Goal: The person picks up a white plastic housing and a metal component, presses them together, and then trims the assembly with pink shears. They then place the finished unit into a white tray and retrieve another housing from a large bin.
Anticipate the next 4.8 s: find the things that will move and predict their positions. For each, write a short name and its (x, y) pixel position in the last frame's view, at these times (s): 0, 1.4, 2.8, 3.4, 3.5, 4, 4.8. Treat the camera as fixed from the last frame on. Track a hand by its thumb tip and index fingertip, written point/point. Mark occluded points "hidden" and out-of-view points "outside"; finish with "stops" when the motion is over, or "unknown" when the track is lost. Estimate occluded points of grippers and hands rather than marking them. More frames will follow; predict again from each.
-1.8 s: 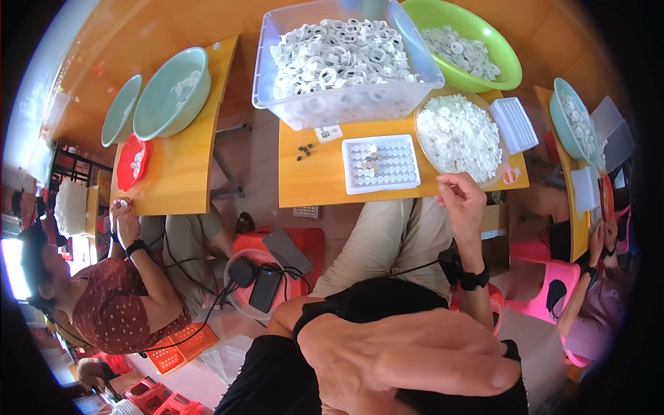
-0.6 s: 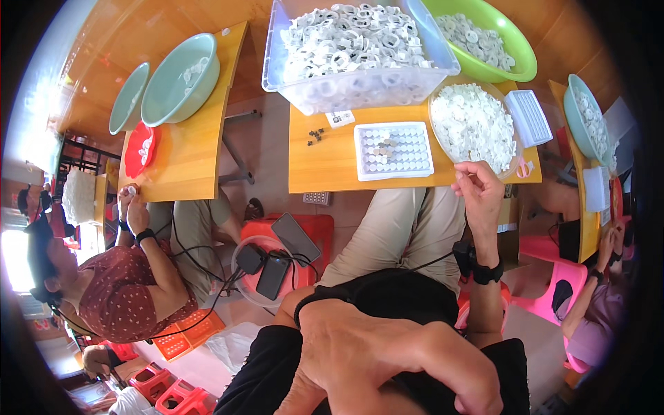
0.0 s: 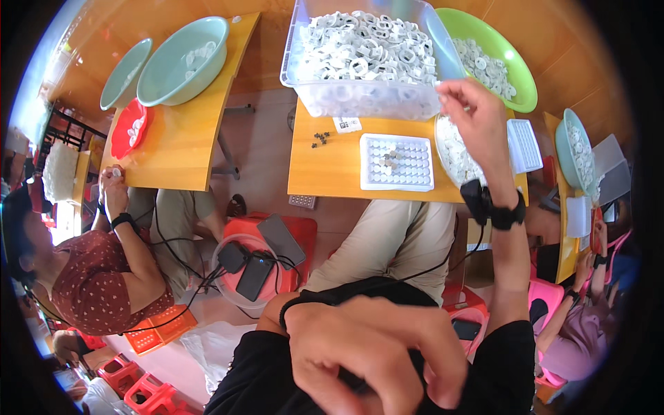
white round plastic housing: hidden (425, 51) (397, 201) (378, 193) (374, 192) (382, 194) (380, 198)
silver button cell: hidden hidden hidden (394, 153) (395, 153) (388, 193) (383, 197)
left hand: outside/(392, 414) (481, 323)/(482, 314) (383, 193)/(395, 188) unknown
right hand: (446, 99)/(443, 93) (425, 51)/(419, 50) (403, 194)/(402, 195) (401, 156)/(401, 152) (400, 158)/(401, 153) (394, 194)/(393, 188) (398, 196)/(396, 189)

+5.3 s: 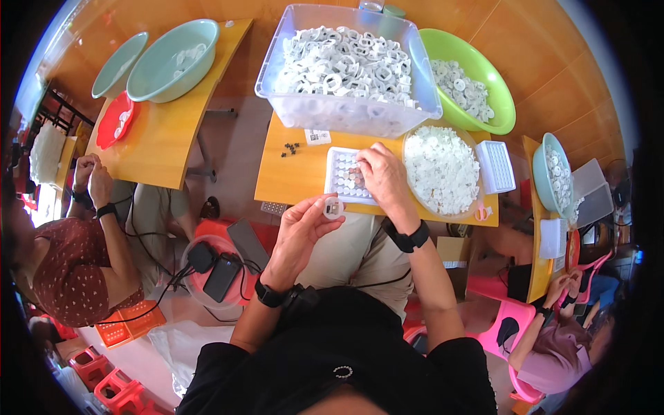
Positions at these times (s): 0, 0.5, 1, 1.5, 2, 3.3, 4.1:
white round plastic housing: (333, 209) (343, 211) (345, 213) (351, 216) (376, 223) (358, 220) (350, 222)
left hand: (318, 201)/(333, 196) (327, 205)/(342, 198) (332, 206)/(346, 199) (340, 208)/(354, 204) (368, 217)/(378, 213) (344, 210)/(360, 208) (337, 214)/(351, 212)
right hand: (362, 162)/(361, 159) (356, 210)/(357, 203) (357, 216)/(357, 209) (359, 220)/(361, 215) (378, 225)/(383, 220) (434, 172)/(430, 168) (437, 177)/(439, 173)

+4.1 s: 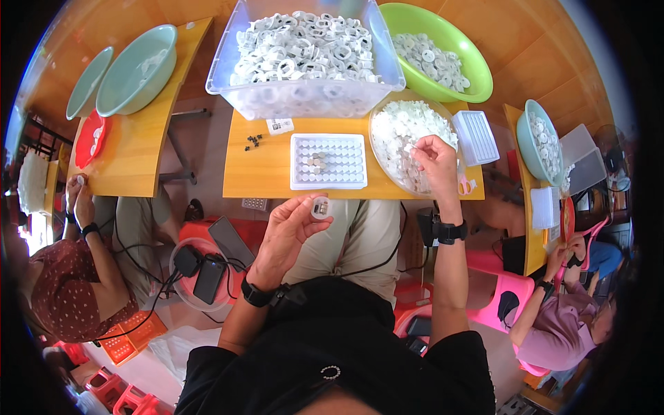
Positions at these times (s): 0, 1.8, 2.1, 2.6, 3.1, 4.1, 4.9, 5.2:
white round plastic housing: (321, 209) (334, 210) (333, 211) (332, 211) (328, 214) (329, 215) (336, 208) (335, 210)
small white plastic cover: (416, 153) (337, 209) hidden hidden hidden hidden hidden hidden
left hand: (305, 201)/(321, 197) (326, 210)/(334, 202) (327, 208)/(334, 202) (331, 213)/(334, 204) (328, 214)/(332, 205) (330, 216)/(332, 207) (325, 219)/(335, 196) (319, 218)/(334, 200)
right hand: (413, 153)/(415, 148) (339, 215)/(342, 202) (341, 214)/(343, 204) (341, 212)/(342, 210) (338, 213)/(341, 214) (337, 216)/(340, 213) (337, 215)/(341, 196) (335, 217)/(340, 203)

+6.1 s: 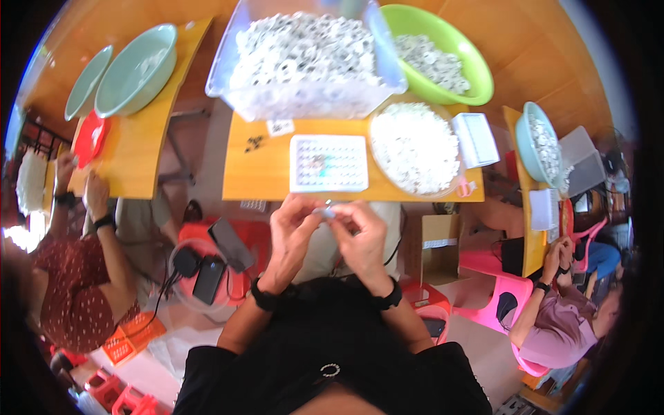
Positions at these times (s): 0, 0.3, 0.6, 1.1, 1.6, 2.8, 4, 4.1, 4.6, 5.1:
white round plastic housing: (326, 213) (324, 209) (424, 118) hidden hidden hidden hidden hidden hidden hidden
white round plastic housing: hidden hidden hidden hidden hidden (331, 52) (303, 211) (301, 206) (306, 202) (311, 207)
silver button cell: hidden hidden hidden hidden hidden hidden (327, 163) (324, 163) (312, 197) (313, 208)
left hand: (319, 214)/(323, 206) (318, 214)/(325, 201) (308, 202)/(306, 182) (280, 197)/(282, 189) (287, 217)/(299, 210) (356, 383)/(404, 378) (289, 208)/(301, 201) (287, 205)/(299, 197) (293, 205)/(300, 192) (302, 211)/(306, 197)
right hand: (332, 217)/(334, 209) (332, 214)/(334, 207) (428, 123)/(430, 115) (356, 71)/(350, 64) (334, 74)/(330, 65) (341, 48)/(337, 45) (331, 171)/(333, 164) (330, 170)/(331, 164) (319, 197)/(321, 192) (321, 208)/(319, 203)

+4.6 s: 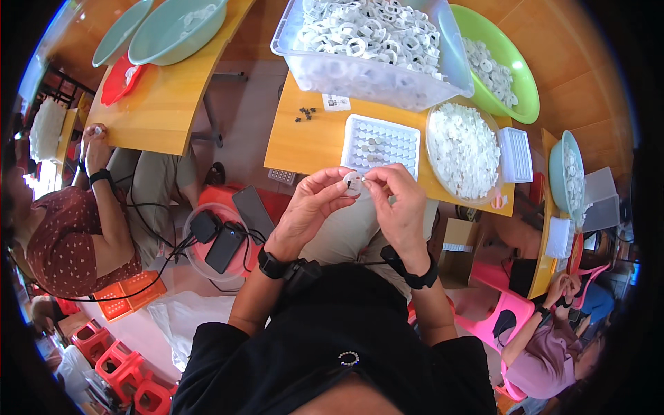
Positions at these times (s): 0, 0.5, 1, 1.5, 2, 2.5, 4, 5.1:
white round plastic housing: (353, 184) (359, 189) (357, 191) (351, 186) (350, 184) (352, 186) (382, 199) (373, 196)
silver button cell: hidden hidden hidden (378, 134) (363, 173) (356, 185) hidden hidden
left hand: (340, 184)/(348, 172) (348, 191)/(354, 178) (348, 193)/(353, 180) (340, 188)/(347, 175) (339, 187)/(345, 174) (342, 188)/(347, 175) (379, 208)/(386, 196) (366, 198)/(372, 188)
right hand: (369, 181)/(373, 176) (368, 191)/(369, 187) (367, 191)/(367, 185) (384, 139)/(384, 134) (370, 172)/(373, 168) (363, 190)/(364, 181) (387, 202)/(397, 191) (459, 173)/(459, 164)

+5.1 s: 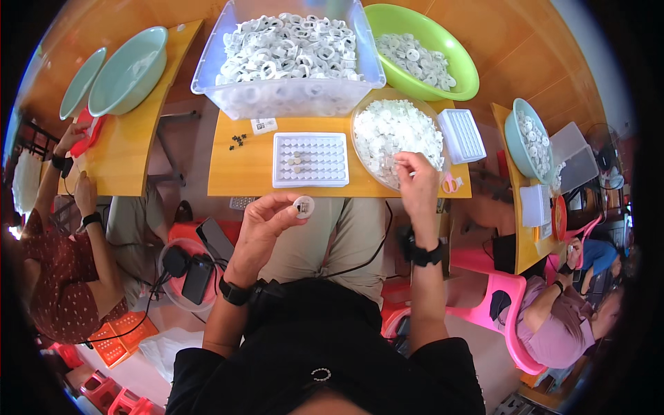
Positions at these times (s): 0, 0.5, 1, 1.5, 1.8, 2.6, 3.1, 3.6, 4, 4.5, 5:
white round plastic housing: (303, 206) (302, 206) (305, 207) (307, 209) (310, 215) stops
small white plastic cover: hidden hidden (384, 165) (308, 214) (310, 218) hidden hidden hidden hidden hidden hidden
left hand: (296, 209)/(301, 198) (293, 208)/(299, 198) (295, 207)/(302, 198) (296, 208)/(305, 198) (299, 211)/(308, 201) (309, 211)/(312, 203) (312, 215)/(314, 210) (308, 220)/(311, 200) (307, 221)/(316, 198) (305, 218)/(317, 202) (308, 217)/(312, 208)
right hand: (396, 165)/(394, 157) (394, 166)/(390, 157) (390, 165)/(381, 160) (320, 210)/(310, 202) (319, 211)/(310, 204) (322, 214)/(322, 205) (318, 217)/(320, 215) (321, 212)/(321, 199) (316, 217)/(320, 199) (318, 217)/(322, 206) (318, 219)/(321, 211)

